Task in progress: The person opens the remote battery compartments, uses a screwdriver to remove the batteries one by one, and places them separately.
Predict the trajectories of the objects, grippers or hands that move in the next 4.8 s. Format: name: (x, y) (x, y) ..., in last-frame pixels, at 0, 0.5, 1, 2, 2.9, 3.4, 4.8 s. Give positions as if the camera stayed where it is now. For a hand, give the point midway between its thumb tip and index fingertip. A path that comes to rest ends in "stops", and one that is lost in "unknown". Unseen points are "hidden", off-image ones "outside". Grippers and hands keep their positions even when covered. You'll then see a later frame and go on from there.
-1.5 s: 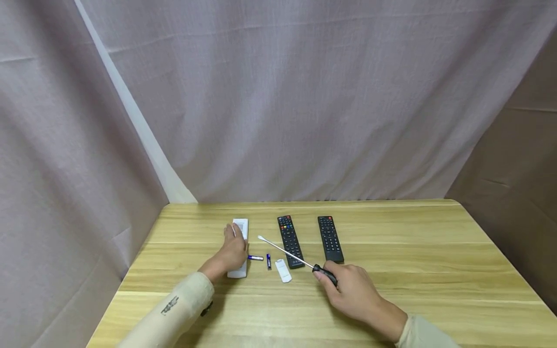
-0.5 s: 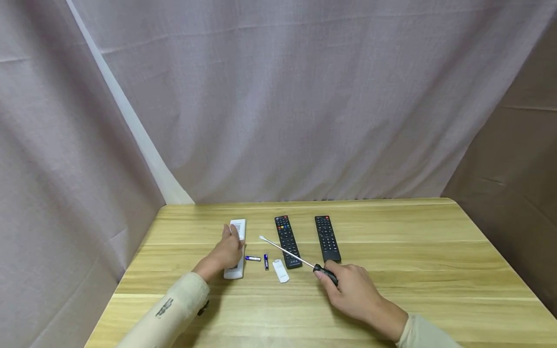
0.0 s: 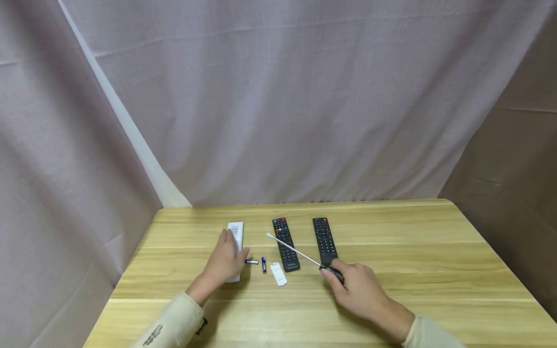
screwdriver with black and yellow handle: (311, 260) (320, 261) (333, 256) (362, 250) (376, 251) (389, 245) (400, 241)
left hand: (248, 238) (259, 256) (262, 261) (254, 262) (253, 253) (251, 256) (247, 253)
right hand: (334, 274) (344, 276) (357, 271) (381, 264) (388, 263) (401, 258) (389, 251)

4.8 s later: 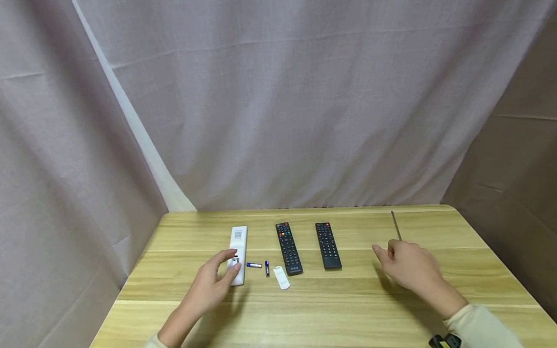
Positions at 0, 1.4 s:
left hand: (250, 255) (303, 236)

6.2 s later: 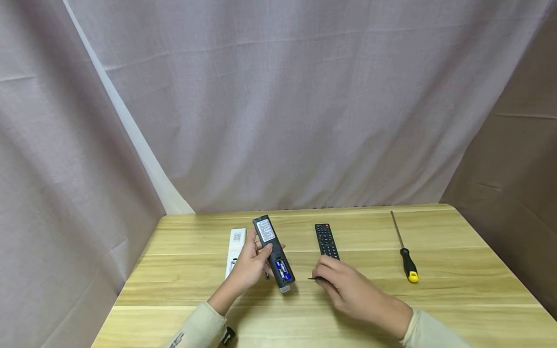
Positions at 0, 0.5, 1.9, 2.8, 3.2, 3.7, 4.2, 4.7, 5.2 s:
black remote with coloured buttons and white back label: (273, 251) (266, 251) (263, 251) (261, 251) stops
black battery cover: (317, 278) (319, 283) hidden (308, 267) stops
blue battery: (280, 270) (273, 270) (271, 268) stops
blue battery: (285, 268) (277, 268) (275, 266) stops
left hand: (280, 233) (271, 235) (267, 234) stops
right hand: (322, 279) (324, 284) (317, 284) (314, 278) (333, 276) (358, 263) (389, 246) (412, 252) (418, 250)

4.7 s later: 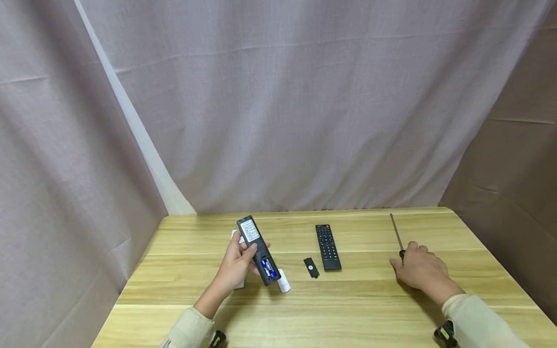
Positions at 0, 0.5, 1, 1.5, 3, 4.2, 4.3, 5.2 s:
screwdriver with black and yellow handle: (402, 249) (403, 247) (404, 248) (378, 243) (331, 277) (327, 277) (327, 278) (327, 285)
black remote with coloured buttons and white back label: (259, 251) (259, 250) (260, 250) (261, 247) (267, 223) (268, 224) (265, 224) (259, 233)
blue battery: (267, 269) (268, 268) (268, 268) (269, 265) (278, 240) (280, 242) (278, 242) (275, 248)
blue battery: (272, 267) (272, 267) (272, 266) (273, 263) (281, 238) (283, 239) (281, 239) (277, 245)
left hand: (263, 234) (264, 233) (264, 233) (265, 230) (270, 212) (272, 215) (269, 215) (264, 226)
right hand: (411, 254) (417, 251) (416, 251) (387, 249) (346, 288) (342, 281) (342, 282) (342, 290)

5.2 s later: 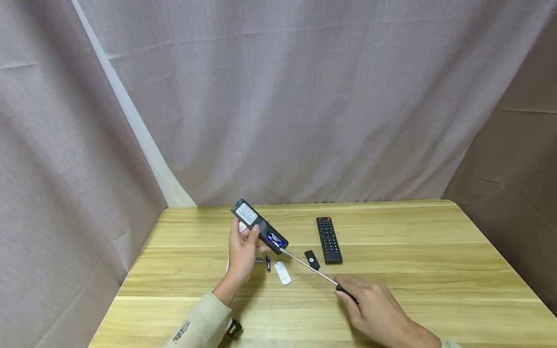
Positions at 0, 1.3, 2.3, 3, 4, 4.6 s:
black remote with coloured buttons and white back label: (259, 226) (259, 227) (264, 231) (269, 233) (272, 232) (273, 232)
blue battery: (278, 239) (278, 238) (279, 247) (283, 248) stops
left hand: (264, 219) (263, 219) (269, 222) (275, 224) (279, 223) (281, 223)
right hand: (342, 283) (342, 286) (341, 294) stops

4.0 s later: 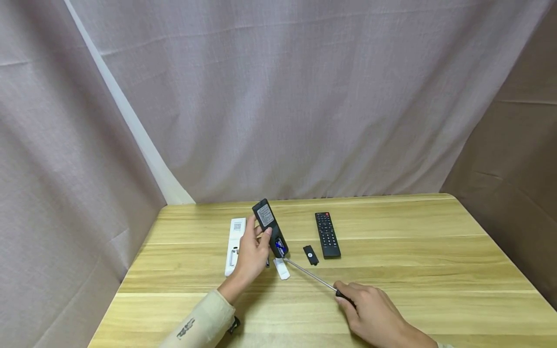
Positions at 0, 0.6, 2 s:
black remote with coloured buttons and white back label: (271, 228) (271, 228) (284, 227)
left hand: (278, 219) (279, 219) (293, 220)

